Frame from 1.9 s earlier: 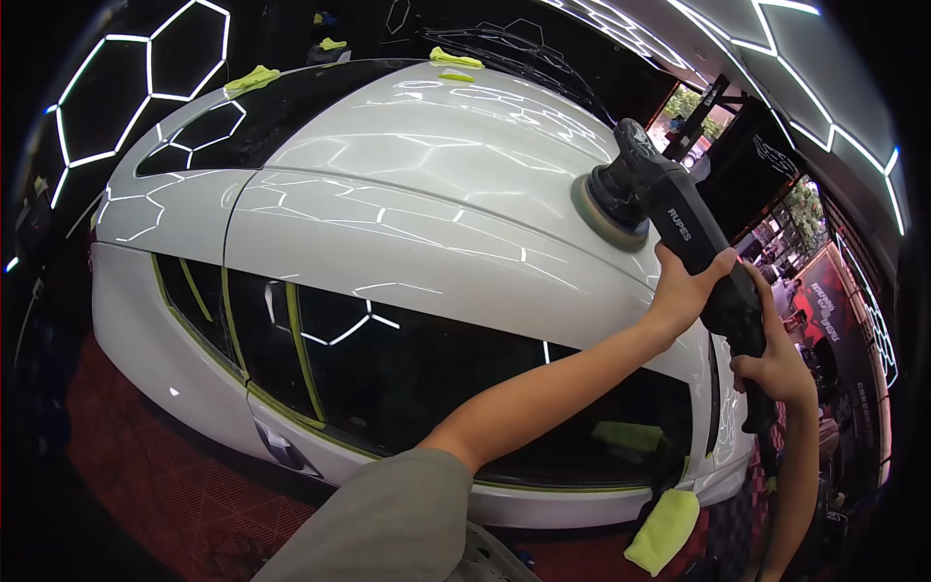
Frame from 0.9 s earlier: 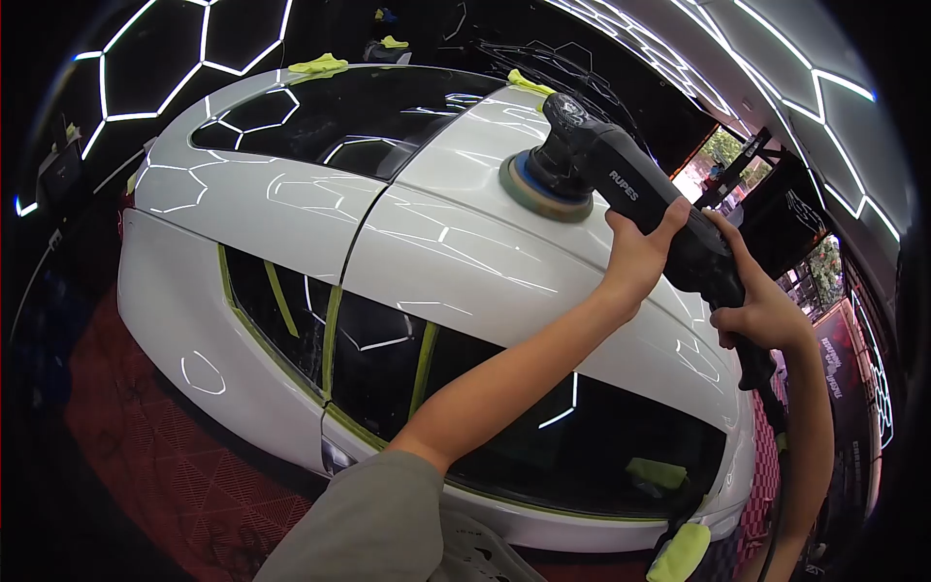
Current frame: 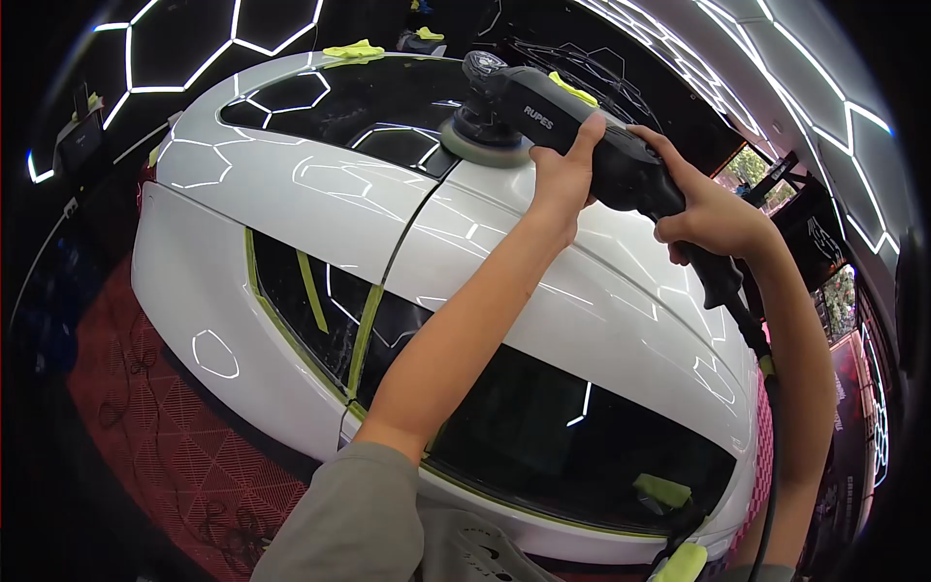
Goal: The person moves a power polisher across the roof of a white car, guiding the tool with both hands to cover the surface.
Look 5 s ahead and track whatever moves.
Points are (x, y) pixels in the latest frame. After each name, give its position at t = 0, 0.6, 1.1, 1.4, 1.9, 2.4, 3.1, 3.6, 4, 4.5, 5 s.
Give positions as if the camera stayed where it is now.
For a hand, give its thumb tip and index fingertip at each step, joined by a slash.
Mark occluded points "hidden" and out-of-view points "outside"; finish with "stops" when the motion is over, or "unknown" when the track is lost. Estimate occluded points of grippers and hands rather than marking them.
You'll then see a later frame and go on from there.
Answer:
black RUPES power polisher: (567, 131) (680, 194) (755, 278) (776, 311) (791, 357) (792, 391) (786, 418) (790, 390) (792, 356) (775, 300) (747, 251)
left hand: (601, 112)/(568, 134) (719, 197)/(674, 197) (785, 285)/(745, 271) (800, 320)/(767, 303) (811, 370)/(782, 354) (809, 406)/(786, 385) (798, 436)/(778, 413) (800, 404)/(781, 388) (805, 367)/(783, 355) (792, 310)/(765, 304) (771, 261)/(741, 260)
right hand: (671, 230)/(636, 127) (747, 305)/(737, 213) (789, 374)/(792, 297) (797, 396)/(805, 331) (798, 436)/(808, 380) (791, 462)/(807, 412) (775, 484)/(795, 443) (784, 456)/(801, 414) (794, 429)/(808, 378) (793, 385)/(803, 324) (779, 342)/(783, 272)

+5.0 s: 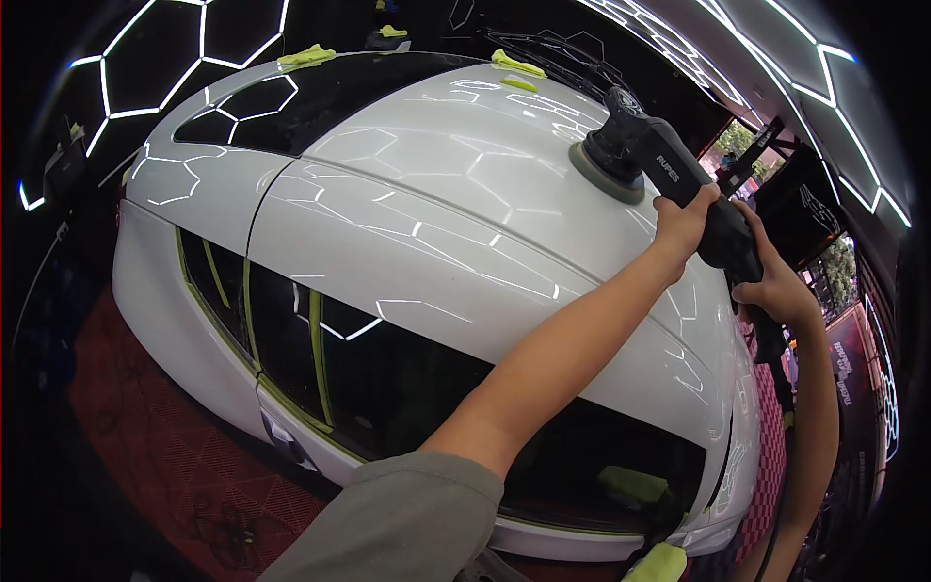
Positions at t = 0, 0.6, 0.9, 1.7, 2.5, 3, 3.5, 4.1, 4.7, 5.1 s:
black RUPES power polisher: (681, 178) (575, 106) (505, 79) (439, 52) (580, 96) (665, 154) (717, 209) (768, 289) (777, 334) (776, 335)
left hand: (714, 184)/(682, 196) (608, 96)/(588, 126) (533, 65)/(530, 101) (456, 34)/(470, 58) (613, 87)/(586, 120) (695, 155)/(662, 174) (740, 211)/(699, 215) (784, 295)/(760, 291) (794, 344)/(757, 331) (786, 347)/(751, 332)
right hand: (743, 292)/(736, 198) (666, 207)/(639, 112) (596, 153)/(563, 69) (513, 92)/(491, 35) (653, 176)/(633, 99) (725, 255)/(716, 172) (760, 308)/(758, 229) (785, 378)/(793, 316) (778, 414)/(795, 361) (774, 408)/(790, 363)

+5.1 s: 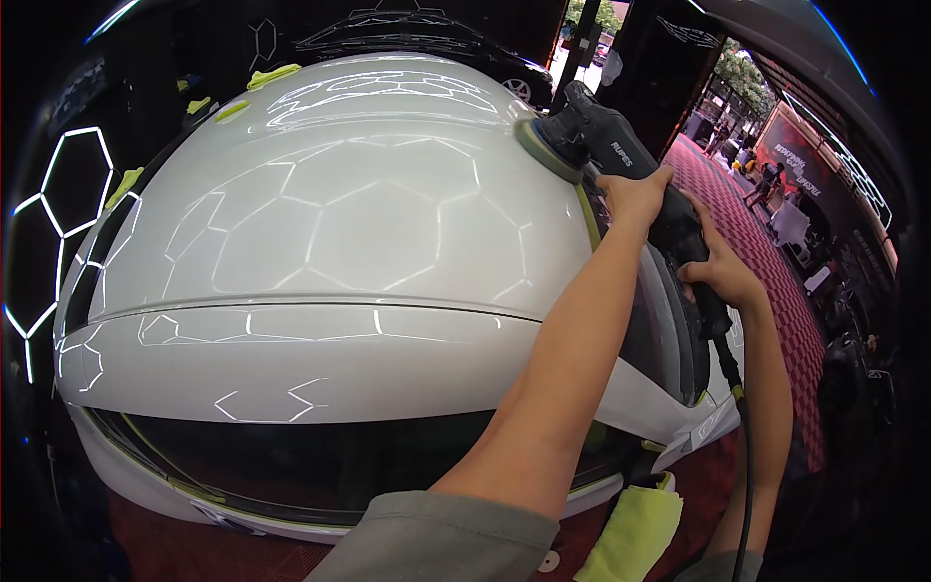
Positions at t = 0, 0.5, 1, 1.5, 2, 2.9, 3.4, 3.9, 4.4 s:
black RUPES power polisher: (636, 164) (625, 142) (581, 100) (530, 69) (438, 53) (278, 48) (202, 76) (119, 150) (154, 126)
left hand: (664, 172)/(607, 180) (649, 144)/(598, 158) (617, 91)/(568, 119) (558, 47)/(525, 92) (463, 21)/(445, 89) (290, 12)/(323, 78) (202, 46)/(241, 84) (118, 127)/(149, 149) (159, 99)/(192, 106)
right hand: (686, 271)/(683, 190) (679, 233)/(669, 160) (684, 191)/(645, 106) (650, 140)/(598, 62) (558, 96)/(507, 29) (279, 36)/outside (179, 74)/(220, 23) (116, 162)/(130, 115) (156, 149)/(165, 94)

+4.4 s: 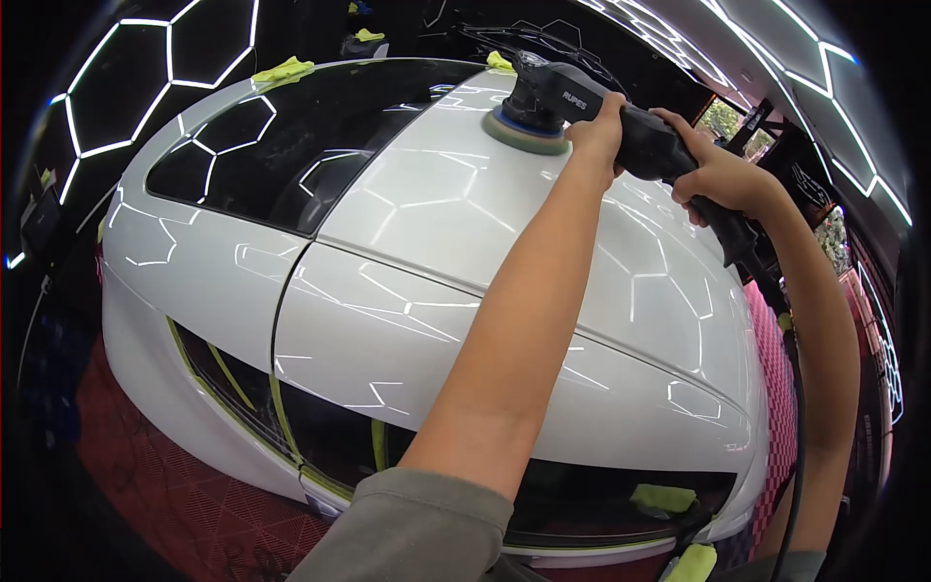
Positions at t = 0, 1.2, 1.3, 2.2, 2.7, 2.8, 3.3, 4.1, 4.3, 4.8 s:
black RUPES power polisher: (596, 109) (732, 211) (736, 217) (782, 279) (789, 314) (791, 320) (793, 338) (799, 341) (796, 323) (772, 277)
left hand: (618, 91)/(613, 119) (752, 206)/(720, 209) (757, 213)/(726, 215) (797, 276)/(769, 274) (799, 311)/(776, 307) (801, 318)/(776, 311) (802, 343)/(772, 335) (810, 344)/(776, 333) (806, 323)/(773, 311) (794, 274)/(748, 267)
right hand: (683, 196)/(657, 114) (774, 301)/(770, 230) (776, 304)/(772, 233) (802, 350)/(805, 296) (801, 381)/(808, 335) (801, 387)/(808, 342) (797, 404)/(807, 361) (803, 416)/(816, 364) (805, 409)/(817, 351) (794, 381)/(803, 302)

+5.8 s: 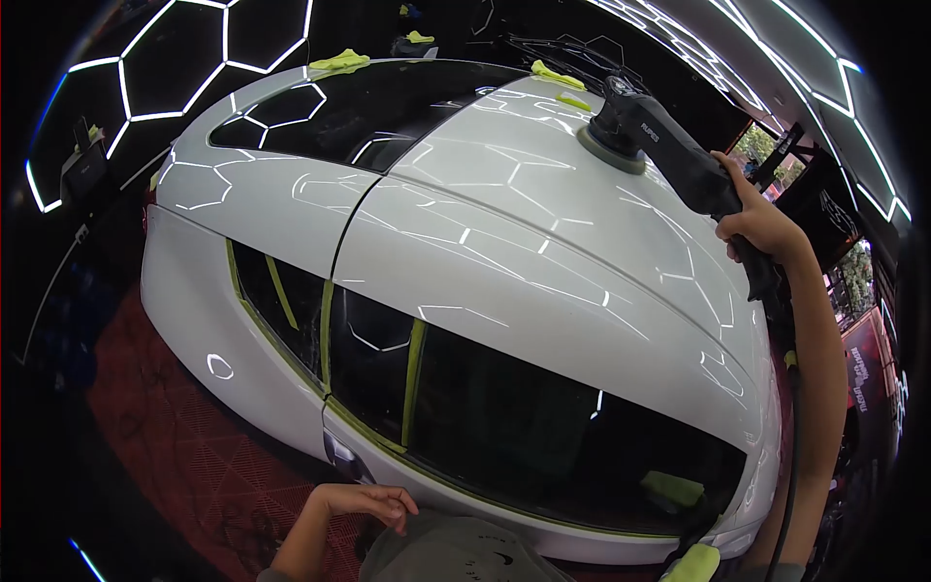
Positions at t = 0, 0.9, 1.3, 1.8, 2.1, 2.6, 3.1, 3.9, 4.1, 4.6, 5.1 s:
black RUPES power polisher: (671, 150) (563, 95) (545, 90) (570, 104) (635, 139) (731, 211) (783, 274) (806, 334) (811, 352) (810, 387) (812, 383)
left hand: (400, 510)/(415, 512) (381, 499)/(389, 504) (372, 513)/(373, 519) (355, 521)/(359, 521) (353, 507)/(356, 505) (390, 522)/(387, 522) (673, 499)/(681, 471) (808, 340)/(810, 347) (814, 358)/(816, 364) (815, 395)/(805, 401) (816, 399)/(811, 401)
right hand: (727, 233)/(714, 152) (629, 155)/(609, 88) (605, 143)/(587, 80) (647, 176)/(621, 94) (711, 229)/(688, 135) (777, 305)/(772, 215) (802, 356)/(811, 281) (810, 416)/(827, 356) (811, 428)/(828, 372) (801, 455)/(821, 409) (804, 466)/(829, 407)

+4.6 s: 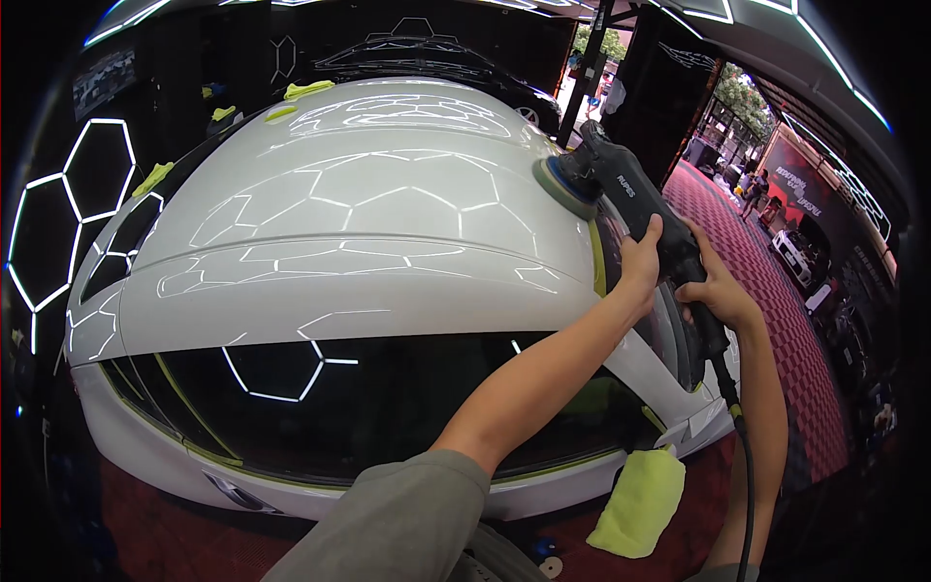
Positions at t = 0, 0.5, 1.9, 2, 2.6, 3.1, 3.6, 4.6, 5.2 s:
black RUPES power polisher: (639, 201) (592, 189) (238, 158) (212, 162) (127, 200) (110, 217) (153, 211) (461, 186) (628, 240)
left hand: (652, 205)/(655, 223) (613, 204)/(629, 214) (233, 150)/(305, 121) (205, 154)/(278, 123) (120, 191)/(165, 160) (101, 213)/(140, 177) (140, 211)/(202, 176) (469, 179)/(548, 195) (650, 250)/(664, 264)
right hand: (683, 293)/(683, 219) (662, 310)/(657, 201) (251, 249)/(263, 123) (217, 247)/(233, 128) (129, 245)/(139, 166) (118, 252)/(124, 182) (179, 283)/(171, 173) (570, 351)/(579, 204) (677, 381)/(697, 282)

